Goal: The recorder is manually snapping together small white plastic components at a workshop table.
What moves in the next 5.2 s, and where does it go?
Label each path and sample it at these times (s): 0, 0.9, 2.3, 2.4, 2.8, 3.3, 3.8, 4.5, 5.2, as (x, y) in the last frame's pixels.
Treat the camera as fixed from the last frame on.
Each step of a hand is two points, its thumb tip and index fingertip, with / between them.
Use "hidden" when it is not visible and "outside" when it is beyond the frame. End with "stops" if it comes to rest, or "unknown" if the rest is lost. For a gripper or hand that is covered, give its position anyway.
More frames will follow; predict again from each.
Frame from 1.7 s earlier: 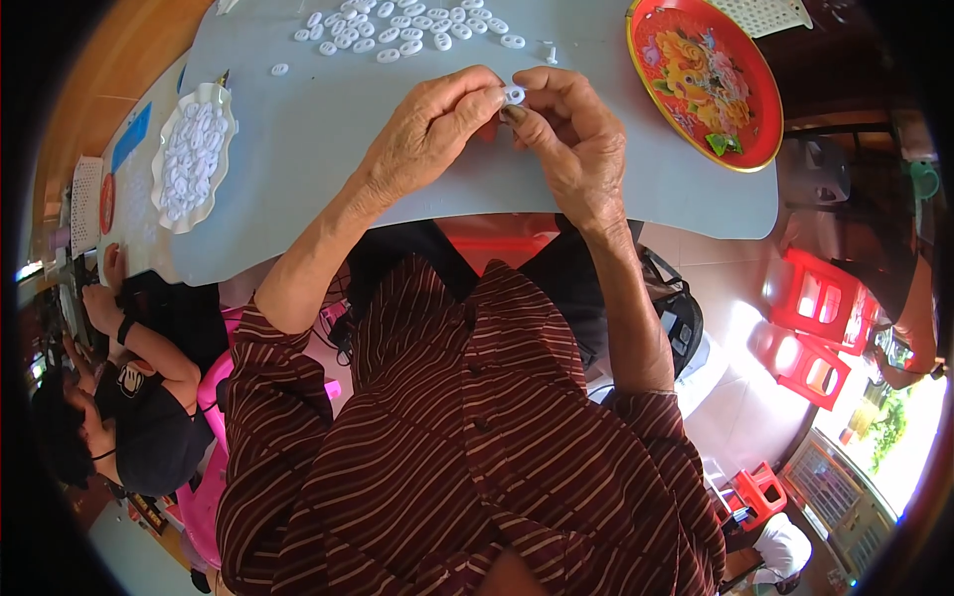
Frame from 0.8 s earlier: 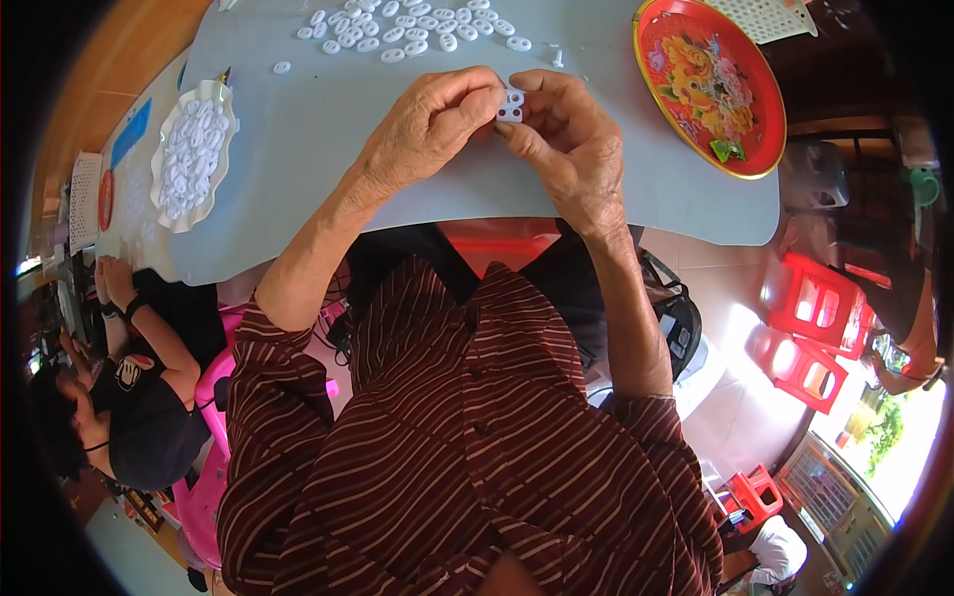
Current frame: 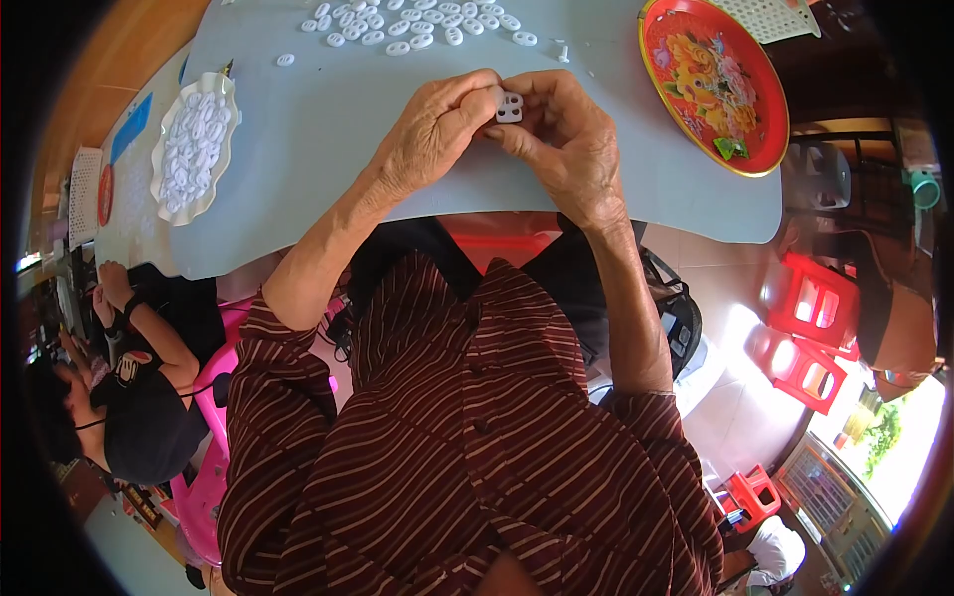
left hand: (496, 90)/(480, 108) (499, 99)/(485, 113) outside outside (447, 60)/(463, 79) (441, 118)/(449, 116) stops
right hand: (496, 129)/(513, 97) (504, 122)/(522, 108) (507, 122)/(504, 109) (508, 120)/(505, 107) (559, 40)/(554, 26) (496, 45)/(498, 39) (704, 83)/(704, 76) (703, 67)/(699, 62) (689, 52)/(687, 47)

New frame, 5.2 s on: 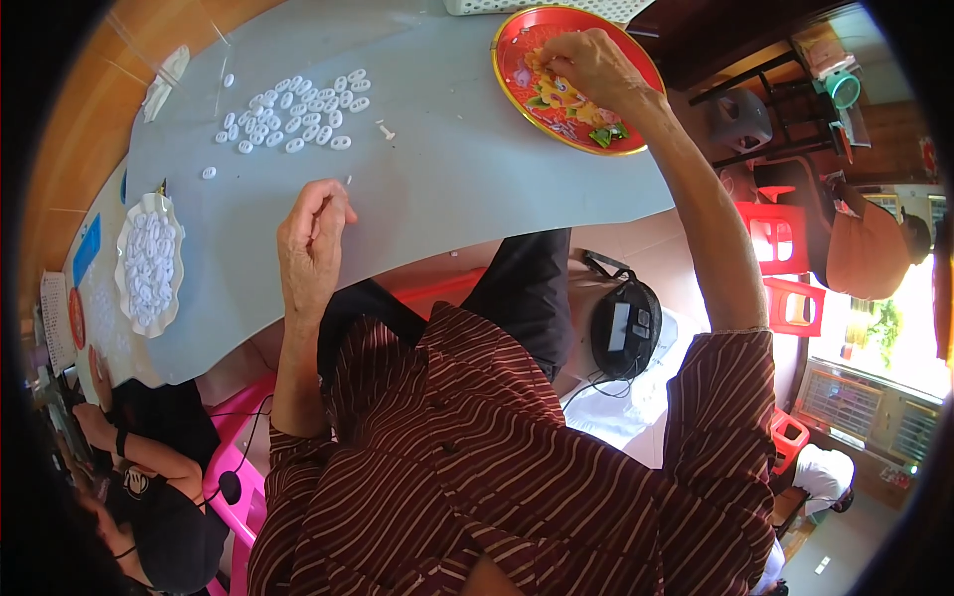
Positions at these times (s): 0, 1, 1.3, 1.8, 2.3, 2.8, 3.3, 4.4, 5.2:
left hand: (335, 199)/(341, 197) (338, 197)/(343, 197) (339, 197)/(344, 194) (413, 119)/(415, 123) (436, 105)/(449, 116) (511, 52)/(515, 66) (580, 52)/(582, 66) (567, 51)/(571, 64) (572, 53)/(568, 67)
right hand: (549, 59)/(547, 54) (552, 67)/(544, 62) (557, 68)/(560, 62) (493, 90)/(494, 87) (460, 116)/(460, 110) (538, 68)/(531, 70) (595, 58)/(584, 61) (583, 67)/(572, 73) (578, 77)/(568, 78)

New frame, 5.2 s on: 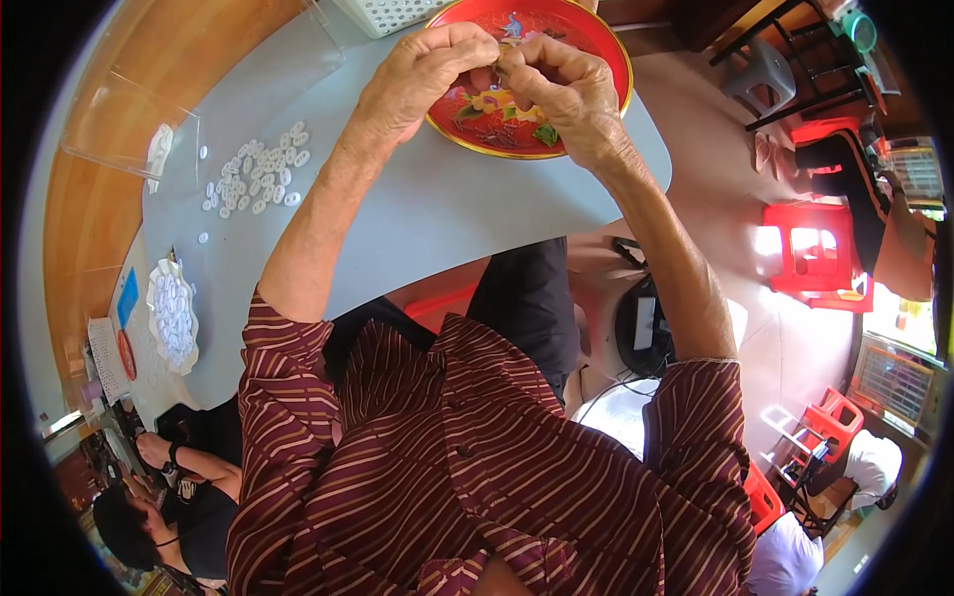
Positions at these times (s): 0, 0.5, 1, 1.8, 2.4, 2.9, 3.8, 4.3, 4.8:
left hand: (489, 46)/(497, 61) (484, 46)/(489, 66) (477, 59)/(495, 51) (482, 62)/(488, 55) (483, 65)/(485, 63) (482, 65)/(490, 61) (476, 65)/(477, 57) (471, 69)/(477, 59) (475, 75)/(489, 79)

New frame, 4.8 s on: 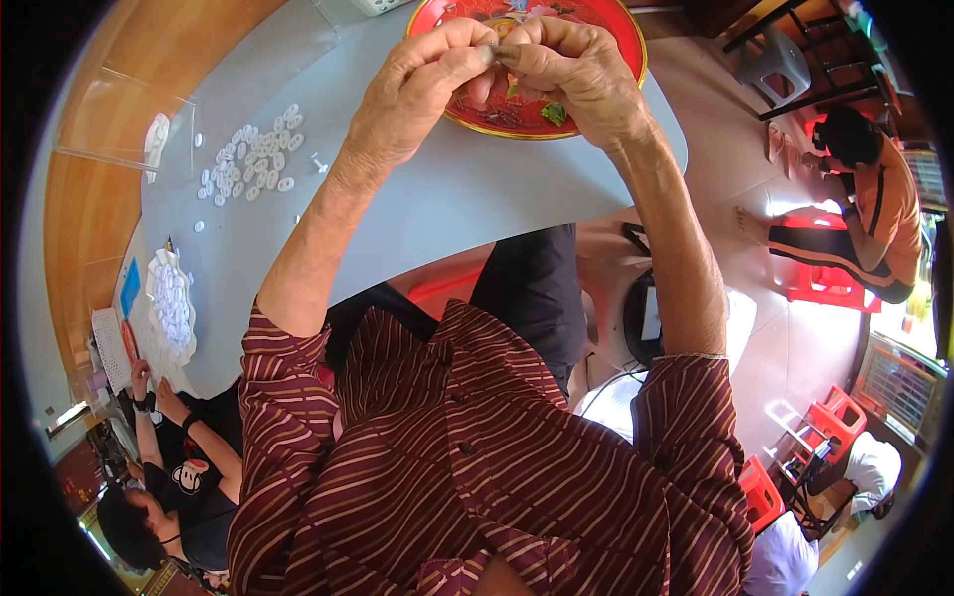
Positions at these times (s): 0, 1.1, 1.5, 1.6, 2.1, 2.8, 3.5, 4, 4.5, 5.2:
left hand: (484, 50)/(499, 55) (488, 50)/(489, 53) (470, 59)/(461, 61) (473, 68)/(470, 66) (463, 107)/(472, 92) (453, 226)/(457, 213) (402, 215)/(399, 199) (309, 183)/(306, 165) (257, 185)/(242, 165) (269, 182)/(263, 157)
right hand: (505, 50)/(508, 61) (520, 24)/(501, 42) outside (548, 10)/(547, 6) (548, 43)/(543, 38) (532, 8)/(531, 5) (446, 48)/(451, 41) (376, 167)/(374, 161) (388, 161)/(384, 154) (386, 169)/(382, 163)

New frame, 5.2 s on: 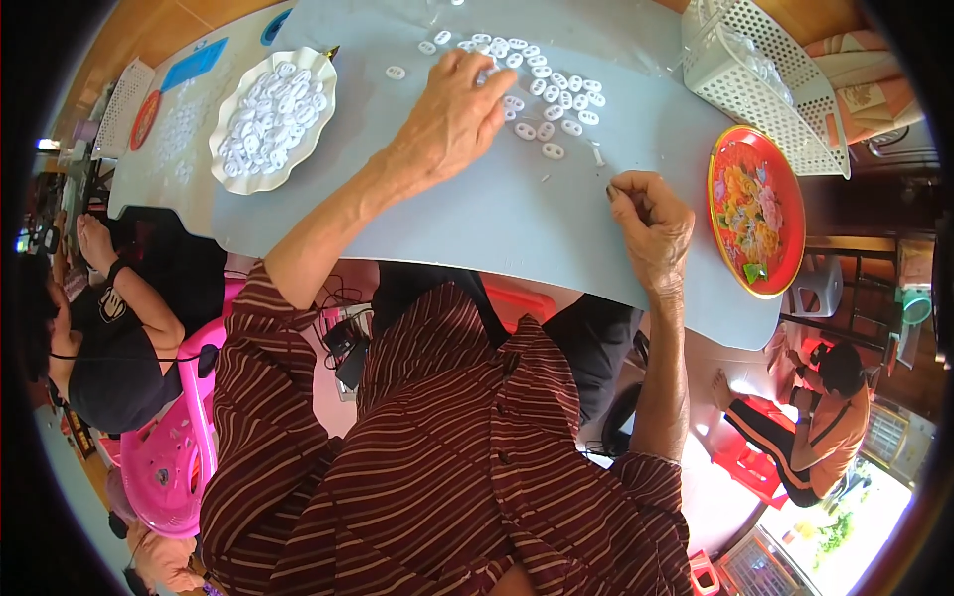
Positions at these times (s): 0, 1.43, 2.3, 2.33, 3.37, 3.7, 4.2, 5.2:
left hand: (494, 103)/(513, 79) (416, 340)/(425, 344) (204, 165)/(195, 153) (203, 158)/(194, 145) (228, 139)/(223, 124) (184, 136)/(187, 131) (197, 126)/(194, 132) (198, 129)/(201, 124)
right hand: (616, 198)/(617, 190) (432, 171)/(426, 164) (431, 147)/(429, 141) (430, 148)/(430, 142) (448, 153)/(447, 145) (443, 154)/(442, 146) stops

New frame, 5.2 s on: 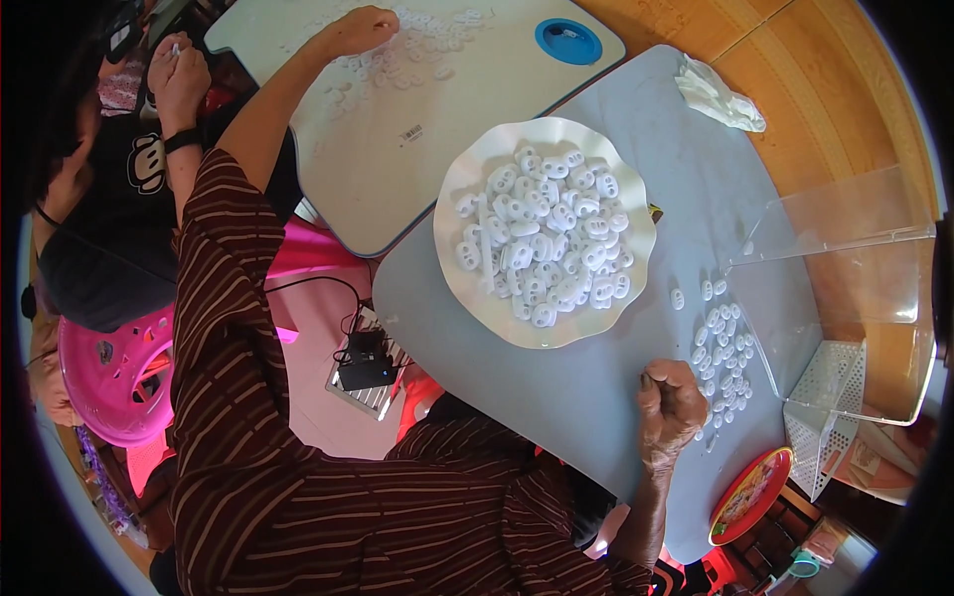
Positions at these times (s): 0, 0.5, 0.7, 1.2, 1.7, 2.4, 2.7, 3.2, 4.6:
left hand: (387, 32)/(393, 28) (384, 39)/(384, 32) (386, 37)/(381, 32) outside (628, 391)/(638, 379) (407, 26)/(403, 28) (401, 45)/(395, 45) (383, 14)/(383, 19) (411, 50)/(408, 51)
right hand: (643, 376)/(653, 373) (644, 377)/(653, 373) (643, 377)/(653, 373) (641, 370)/(646, 364) (691, 359)/(694, 355) (695, 369)/(698, 361) (694, 369)/(695, 364) (684, 366)/(686, 363) (694, 368)/(696, 364)

